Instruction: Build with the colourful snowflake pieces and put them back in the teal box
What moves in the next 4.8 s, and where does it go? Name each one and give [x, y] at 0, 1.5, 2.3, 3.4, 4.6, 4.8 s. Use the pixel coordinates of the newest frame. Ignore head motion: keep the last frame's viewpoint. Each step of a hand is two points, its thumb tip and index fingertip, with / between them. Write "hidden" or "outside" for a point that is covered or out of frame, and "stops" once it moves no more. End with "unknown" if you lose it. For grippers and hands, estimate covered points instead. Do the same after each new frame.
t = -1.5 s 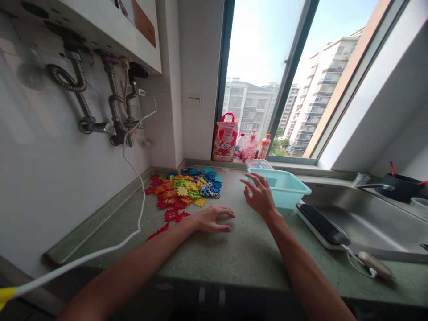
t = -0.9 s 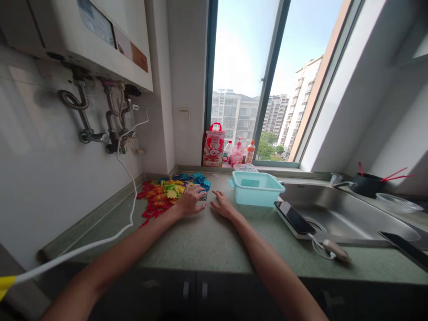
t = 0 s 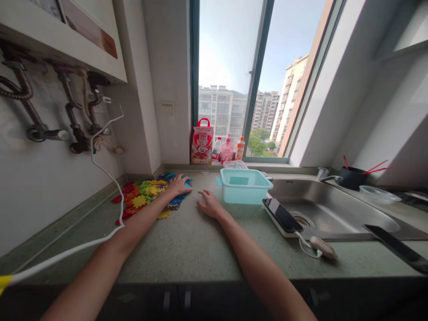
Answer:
teal snowflake piece: [187, 184] [192, 216] stops
teal snowflake piece: hidden [176, 188] [176, 188] [176, 188] [198, 196] [201, 195]
left hand: [192, 189]/[189, 179] [196, 221]/[196, 212] [186, 217]/[188, 216] [180, 206]/[179, 200] [178, 173]/[178, 169] [182, 179]/[179, 175]
right hand: [197, 203]/[197, 192] [200, 199]/[196, 195] [195, 207]/[193, 208] [196, 203]/[195, 205] [202, 200]/[201, 194] [202, 200]/[201, 195]

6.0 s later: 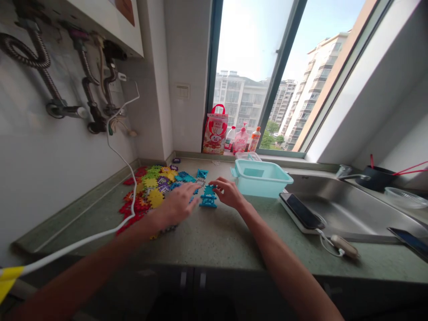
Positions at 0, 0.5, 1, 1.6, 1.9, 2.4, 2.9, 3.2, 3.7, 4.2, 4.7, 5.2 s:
teal snowflake piece: hidden [188, 179] [192, 176] [197, 171] [205, 184] [207, 185] [208, 187] stops
left hand: [198, 198]/[200, 189] [183, 209]/[185, 201] unknown
right hand: [214, 189]/[208, 185] [213, 193]/[209, 191] [212, 192]/[208, 189] [215, 182]/[213, 173] [209, 186]/[207, 180] [210, 187]/[209, 182] [212, 187]/[209, 183] [213, 190]/[211, 188] [213, 192]/[211, 189] [212, 193]/[213, 186] [212, 194]/[211, 190] [212, 196]/[209, 188]

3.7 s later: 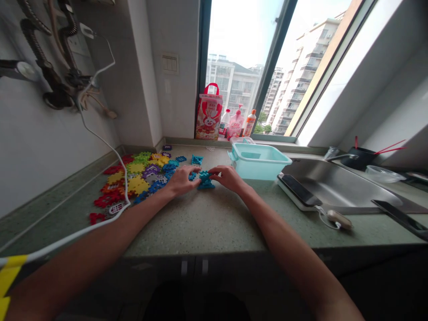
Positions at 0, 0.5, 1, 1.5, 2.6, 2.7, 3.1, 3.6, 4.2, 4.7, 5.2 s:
teal snowflake piece: hidden [172, 162] [172, 162] hidden [205, 168] [206, 168] [205, 174] [203, 175] [204, 176] stops
teal snowflake piece: [197, 160] [197, 160] [197, 160] [197, 160] [197, 160] [197, 160] [199, 158] [202, 149] [214, 163] [207, 171] [200, 175]
left hand: [200, 180]/[202, 171] [199, 181]/[200, 175] [198, 182]/[201, 175] [179, 167]/[175, 164] [202, 171]/[203, 171] [203, 171]/[203, 170] [200, 155]/[200, 151] [206, 146]/[204, 150] [207, 177]/[208, 162] [200, 179]/[204, 169] [195, 182]/[203, 172]
right hand: [209, 177]/[207, 174] [209, 178]/[209, 171] [209, 180]/[207, 176] [209, 181]/[205, 174] [210, 169]/[207, 169] [210, 169]/[208, 169] [211, 174]/[209, 174] [209, 173]/[207, 175] [214, 161]/[212, 157] [213, 165]/[207, 163] [205, 174]/[203, 175]

